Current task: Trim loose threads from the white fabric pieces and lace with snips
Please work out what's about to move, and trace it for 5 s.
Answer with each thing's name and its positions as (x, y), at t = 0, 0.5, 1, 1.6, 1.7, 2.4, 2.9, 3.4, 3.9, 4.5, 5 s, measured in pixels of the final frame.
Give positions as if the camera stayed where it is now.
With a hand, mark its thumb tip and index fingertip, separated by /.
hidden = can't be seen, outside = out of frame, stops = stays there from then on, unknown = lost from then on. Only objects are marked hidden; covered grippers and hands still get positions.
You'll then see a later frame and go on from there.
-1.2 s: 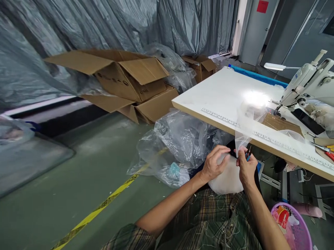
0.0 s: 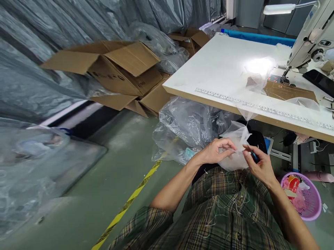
blue-handled thread snips: (254, 156) (246, 164) (239, 152) (234, 149) (234, 148) (257, 158) (267, 146) (253, 125) (263, 138) (269, 145) (261, 155)
sheer white fabric piece: (235, 147) (230, 158) (227, 157) (225, 160) (225, 160) (234, 154) (233, 150) (231, 152) (231, 152) hidden hidden
sheer white fabric piece: (248, 106) (248, 106) (248, 106) (248, 106) (248, 106) (248, 106) (248, 106) (238, 120) (246, 128) (237, 149) (237, 155)
left hand: (236, 153)/(235, 152) (237, 158)/(240, 151) (235, 148)/(235, 149) (233, 149)/(233, 151) (233, 149)/(233, 151) (233, 143)/(235, 140) (250, 172)/(254, 152) (246, 155)/(246, 147) (246, 127)/(242, 127) (241, 151)/(233, 150) (239, 148)/(234, 143)
right hand: (244, 154)/(241, 151) (234, 161)/(235, 168) (239, 145)/(237, 158) (233, 146)/(235, 157) (234, 146)/(235, 156) (247, 155)/(249, 163) (258, 141)/(257, 144) (244, 121)/(244, 124) (250, 132)/(251, 136) (255, 140)/(251, 140) (248, 153)/(246, 152)

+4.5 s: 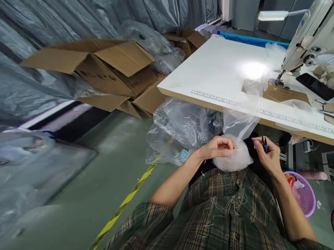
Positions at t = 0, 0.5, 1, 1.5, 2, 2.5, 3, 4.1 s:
blue-handled thread snips: (265, 146) (258, 156) (267, 162) (273, 160) (271, 158) (265, 155) (263, 151) (259, 164)
sheer white fabric piece: (234, 151) (234, 157) (242, 161) (246, 157) (249, 158) (246, 158) (244, 158) (235, 160)
left hand: (237, 153)/(230, 152) (236, 149)/(231, 145) (257, 161)/(268, 150) (260, 154)/(263, 150) (262, 152)/(258, 148) (260, 151)/(255, 141) (259, 151)/(255, 140) (242, 152)/(243, 152)
right hand: (251, 141)/(248, 142) (244, 154)/(242, 153) (255, 157)/(250, 157) (262, 152)/(262, 151) (260, 151)/(259, 157) (271, 151)/(258, 160) (261, 152)/(258, 163) (249, 162)/(252, 169)

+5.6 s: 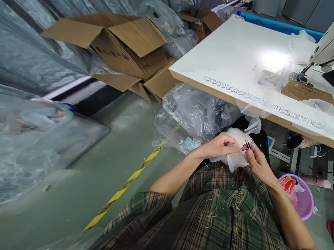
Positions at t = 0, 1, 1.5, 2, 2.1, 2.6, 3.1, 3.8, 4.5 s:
blue-handled thread snips: (248, 147) (276, 146) (253, 156) (249, 160) (251, 153) (240, 143) (237, 146) (260, 158) (265, 138)
sheer white fabric piece: (252, 117) (250, 122) (236, 152) (232, 153) (231, 153) (231, 151) (231, 154) (239, 151) (238, 156)
sheer white fabric piece: hidden hidden (259, 106) (259, 106) (259, 106) (259, 106) (259, 106) (259, 106) (251, 128)
left hand: (240, 151)/(238, 155) (246, 122)/(244, 124) (240, 147)/(242, 142) (239, 151)/(234, 150) (239, 147)/(233, 147) (237, 145)/(237, 146) (238, 149)/(234, 153) (244, 149)/(244, 143) (251, 130)/(250, 133)
right hand: (243, 148)/(241, 155) (268, 141)/(265, 146) (240, 150)/(238, 154) (237, 155)/(234, 158) (241, 150)/(236, 155) (241, 140)/(237, 152) (236, 144)/(239, 156) (249, 152)/(251, 157) (254, 131)/(254, 132)

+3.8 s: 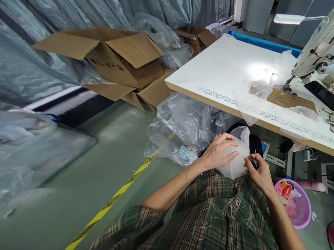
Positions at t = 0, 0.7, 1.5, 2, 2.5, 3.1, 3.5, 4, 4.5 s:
blue-handled thread snips: (254, 162) (257, 143) (247, 150) (241, 144) (237, 148) (253, 169) (252, 186) (244, 215) (244, 217)
sheer white fabric piece: (249, 115) (242, 134) (232, 158) (230, 157) (227, 159) (231, 166) (227, 184) (214, 205) (216, 213)
left hand: (238, 155)/(238, 148) (244, 136)/(243, 138) (241, 149)/(236, 148) (238, 148)/(238, 149) (239, 150)/(235, 154) (231, 160)/(232, 156) (222, 183)/(227, 177) (240, 148)/(241, 144) (234, 155)/(232, 151)
right hand: (243, 157)/(246, 163) (246, 137)/(247, 137) (244, 151)/(239, 158) (240, 142)/(240, 153) (236, 148)/(239, 157) (242, 168)/(245, 173) (237, 194)/(242, 191) (230, 226)/(227, 223) (227, 235)/(226, 225)

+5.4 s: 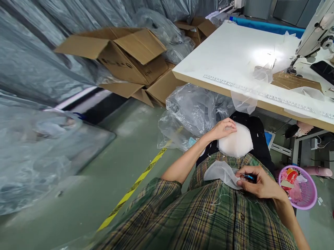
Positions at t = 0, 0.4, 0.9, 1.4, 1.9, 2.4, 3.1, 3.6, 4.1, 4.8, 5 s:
blue-handled thread snips: (248, 177) (256, 146) (258, 138) (245, 134) (256, 117) (258, 127) (252, 150) (245, 134) (244, 129) (250, 137) (255, 141)
sheer white fabric piece: (223, 172) (232, 153) (236, 139) (230, 136) (234, 136) (235, 131) hidden hidden hidden hidden hidden
sheer white fabric piece: (244, 101) (244, 101) (244, 101) (244, 101) (244, 101) (247, 107) (237, 138) (235, 135) (234, 134) (236, 134) (237, 144)
left hand: (236, 130)/(236, 130) (235, 149)/(240, 141) (238, 133)/(239, 122) (240, 147)/(244, 130) (245, 146)/(245, 128) (227, 109)/(230, 104) (246, 137)/(247, 141) (242, 135)/(242, 138) (241, 133)/(240, 137) (241, 131)/(237, 134) (238, 133)/(233, 133)
right hand: (235, 183)/(235, 184) (245, 145)/(245, 150) (250, 133)/(251, 132) (241, 130)/(240, 133) (248, 112)/(249, 114) (255, 116)/(252, 124) (241, 149)/(243, 154) (248, 129)/(241, 141) (244, 126)/(242, 139) (244, 138)/(243, 141) (244, 142)/(245, 145)

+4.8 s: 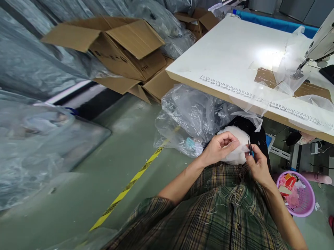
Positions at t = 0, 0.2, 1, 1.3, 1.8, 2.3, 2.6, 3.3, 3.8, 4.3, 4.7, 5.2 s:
blue-handled thread snips: (251, 150) (256, 155) (259, 153) (261, 152) (259, 154) (254, 151) (252, 151) (269, 175) (263, 153) (267, 137) (256, 155) (265, 153)
sheer white fabric piece: (235, 147) (235, 159) (239, 164) (240, 164) (239, 164) (237, 163) (237, 163) (243, 173) (236, 152) (234, 146) (234, 146) hidden
sheer white fabric piece: (252, 115) (252, 115) (252, 115) (252, 115) (252, 115) (252, 115) (252, 115) (252, 115) (252, 115) (252, 115) (248, 131) (239, 152)
left hand: (242, 144)/(236, 146) (237, 146)/(232, 145) (249, 149)/(252, 151) (250, 152)/(251, 153) (250, 152)/(248, 152) (250, 151)/(247, 153) (249, 152)/(246, 154) (239, 173)/(245, 161) (231, 154)/(235, 144) (234, 131)/(237, 126) (251, 133)/(252, 138) (251, 140)/(238, 138)
right hand: (244, 152)/(242, 152) (244, 156)/(245, 158) (249, 152)/(247, 154) (251, 151)/(251, 156) (249, 152)/(250, 158) (256, 149)/(252, 162) (251, 151)/(252, 161) (262, 179)/(256, 179) (252, 151)/(251, 155) (257, 131)/(264, 129) (244, 149)/(243, 153) (255, 151)/(251, 159)

